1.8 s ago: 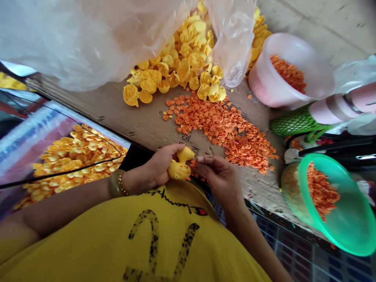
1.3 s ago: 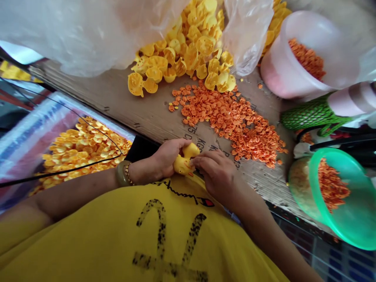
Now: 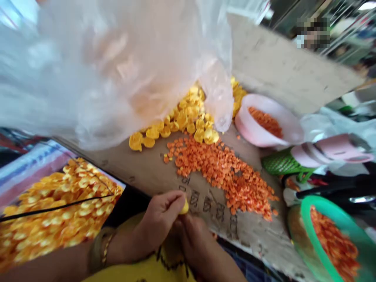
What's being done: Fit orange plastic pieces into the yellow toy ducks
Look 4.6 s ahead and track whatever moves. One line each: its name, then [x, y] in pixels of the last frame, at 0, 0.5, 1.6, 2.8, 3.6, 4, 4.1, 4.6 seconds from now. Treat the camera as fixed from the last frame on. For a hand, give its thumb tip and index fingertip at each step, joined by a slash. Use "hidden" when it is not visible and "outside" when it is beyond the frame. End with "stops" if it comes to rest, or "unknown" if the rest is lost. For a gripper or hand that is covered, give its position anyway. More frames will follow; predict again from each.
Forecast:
yellow toy duck shell: [200, 134] hidden [186, 191] [176, 202] [172, 204] [179, 211] [181, 210] [181, 205]
small orange plastic piece: hidden hidden hidden [191, 219] hidden hidden hidden [194, 228]
left hand: [187, 195]/[187, 210] [123, 217]/[134, 202] [188, 186]/[189, 182] [184, 185]/[190, 197] [191, 193]/[186, 189] [203, 201]/[197, 203] [206, 201]/[200, 202] [192, 193]/[198, 195]
right hand: [179, 220]/[176, 231] [194, 129]/[199, 134] [215, 185]/[216, 185] [197, 222]/[193, 223] [185, 222]/[189, 241] [186, 232]/[190, 247] [189, 232]/[191, 248] [231, 204]/[234, 206]

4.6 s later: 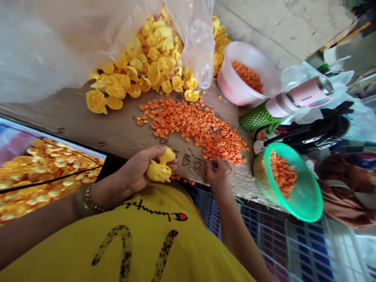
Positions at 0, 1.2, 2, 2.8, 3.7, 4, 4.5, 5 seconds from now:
yellow toy duck shell: [160, 168] [153, 173] [156, 168] hidden hidden hidden hidden hidden
yellow toy duck shell: [102, 102] [102, 102] [102, 102] [102, 102] [150, 168] [155, 184] [156, 164] [154, 164]
small orange plastic piece: [169, 181] hidden [157, 178] hidden hidden hidden hidden hidden
small orange plastic piece: hidden hidden hidden hidden hidden hidden [192, 151] [163, 170]
right hand: [208, 161]/[211, 163] [165, 176]/[157, 178] [163, 180]/[166, 191] [105, 116]/[111, 117] [184, 139]/[189, 141] [185, 145]/[187, 147] [193, 150]/[188, 150] [168, 172]/[160, 169]

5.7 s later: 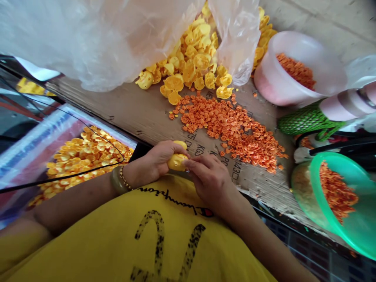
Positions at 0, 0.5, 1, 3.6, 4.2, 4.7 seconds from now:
yellow toy duck shell: [177, 158] [177, 155] [185, 160] [181, 154] [189, 151] hidden
small orange plastic piece: [191, 163] [188, 165] [198, 171] hidden hidden hidden
left hand: [188, 154]/[188, 152] [198, 141]/[188, 141] [198, 139]/[198, 143] [182, 137]/[181, 146] [183, 143]/[191, 144] [135, 153]/[139, 153]
right hand: [192, 167]/[183, 165] [187, 169]/[191, 181] [211, 164]/[208, 171] [196, 155]/[191, 152] [183, 166]/[183, 174] [169, 118]/[173, 119]

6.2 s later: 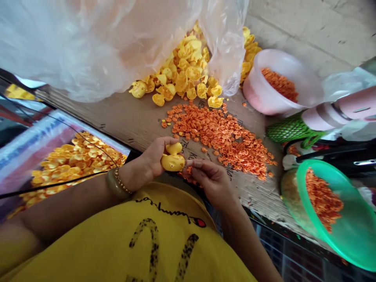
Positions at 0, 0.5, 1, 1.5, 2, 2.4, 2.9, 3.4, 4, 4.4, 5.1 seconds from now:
yellow toy duck shell: [173, 159] [173, 163] [173, 164] [172, 163] [170, 163] [170, 162] [172, 167] [176, 167] [178, 170] [179, 173] [177, 175]
small orange plastic piece: [189, 168] [185, 168] [181, 171] [180, 171] [179, 170] [178, 170] [183, 173] [188, 177] [184, 183] [185, 187] [180, 188]
small orange plastic piece: hidden hidden hidden hidden hidden hidden hidden hidden [207, 163] [190, 170] [189, 169]
left hand: [178, 142]/[178, 146] [179, 145]/[176, 148] [177, 146]/[174, 150] [174, 144]/[171, 150] [173, 146]/[170, 149] [174, 143]/[172, 148] [190, 151]/[182, 156] [186, 150]/[187, 154] [185, 153]/[190, 158] [187, 156]/[188, 164] [184, 158]/[180, 166]
right hand: [190, 168]/[186, 166] [188, 170]/[184, 169] [187, 171]/[180, 174] [186, 170]/[182, 171] [183, 170]/[174, 173] [186, 165]/[188, 178] [176, 181]/[178, 188] [226, 157]/[223, 157] [208, 166]/[208, 164] [193, 175]/[192, 172] [189, 178]/[175, 180]

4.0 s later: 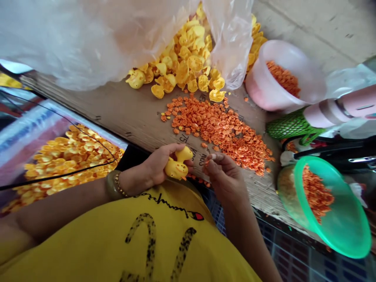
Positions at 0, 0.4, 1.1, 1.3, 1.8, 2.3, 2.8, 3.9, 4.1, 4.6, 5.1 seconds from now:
yellow toy duck shell: [178, 164] [179, 168] [176, 170] [173, 168] [176, 164] [177, 165] [176, 165] [174, 160] [179, 158] [153, 151] hidden
yellow toy duck shell: [217, 96] [217, 96] [217, 96] [217, 96] [217, 96] [217, 96] [217, 96] [217, 96] [217, 96] [217, 96] [202, 95]
small orange plastic piece: [184, 179] [185, 182] [180, 183] [180, 182] [180, 179] [182, 179] [181, 179] [178, 167] hidden hidden hidden
small orange plastic piece: [209, 158] [191, 165] [190, 164] [190, 164] [189, 163] [188, 166] [185, 166] hidden hidden hidden hidden
left hand: [185, 148]/[190, 153] [187, 151]/[189, 159] [184, 153]/[180, 161] [181, 152]/[179, 159] [182, 147]/[184, 153] [180, 146]/[182, 153] [182, 148]/[183, 154] [182, 145]/[181, 148] [182, 144]/[181, 152] [155, 148]/[155, 154] [177, 130]/[179, 133]
right hand: [209, 162]/[209, 159] [193, 170]/[193, 167] [190, 173]/[175, 175] [185, 179]/[169, 175] [197, 168]/[196, 160] [189, 167]/[186, 162] [188, 166]/[188, 168] [184, 167]/[185, 178] [180, 169]/[178, 178] [192, 129]/[193, 135] [220, 93]/[216, 91]

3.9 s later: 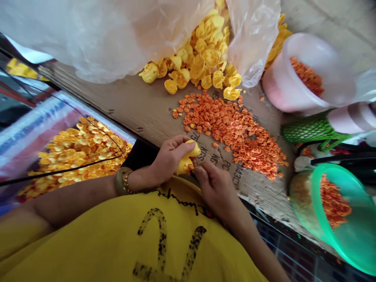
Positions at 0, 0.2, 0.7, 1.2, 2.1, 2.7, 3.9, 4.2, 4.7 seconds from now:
yellow toy duck shell: [187, 159] [191, 158] [166, 149] hidden hidden hidden hidden hidden hidden
yellow toy duck shell: [232, 93] [232, 93] [232, 93] [216, 92] [204, 88] [198, 157] [188, 158] [188, 157] [190, 155]
left hand: [197, 145]/[194, 148] [197, 144]/[195, 152] [169, 146]/[168, 152] [192, 128]/[192, 132] [199, 96]/[203, 79] [200, 146]/[201, 140] [199, 138]/[203, 148] [196, 138]/[201, 147] [195, 138]/[202, 144]
right hand: [197, 167]/[197, 178] [192, 169]/[189, 178] [206, 128]/[206, 135] [237, 90]/[232, 88] [219, 150]/[213, 147] [214, 156]/[207, 149] [208, 158]/[201, 155] [214, 159]/[211, 158] [208, 163]/[207, 161]

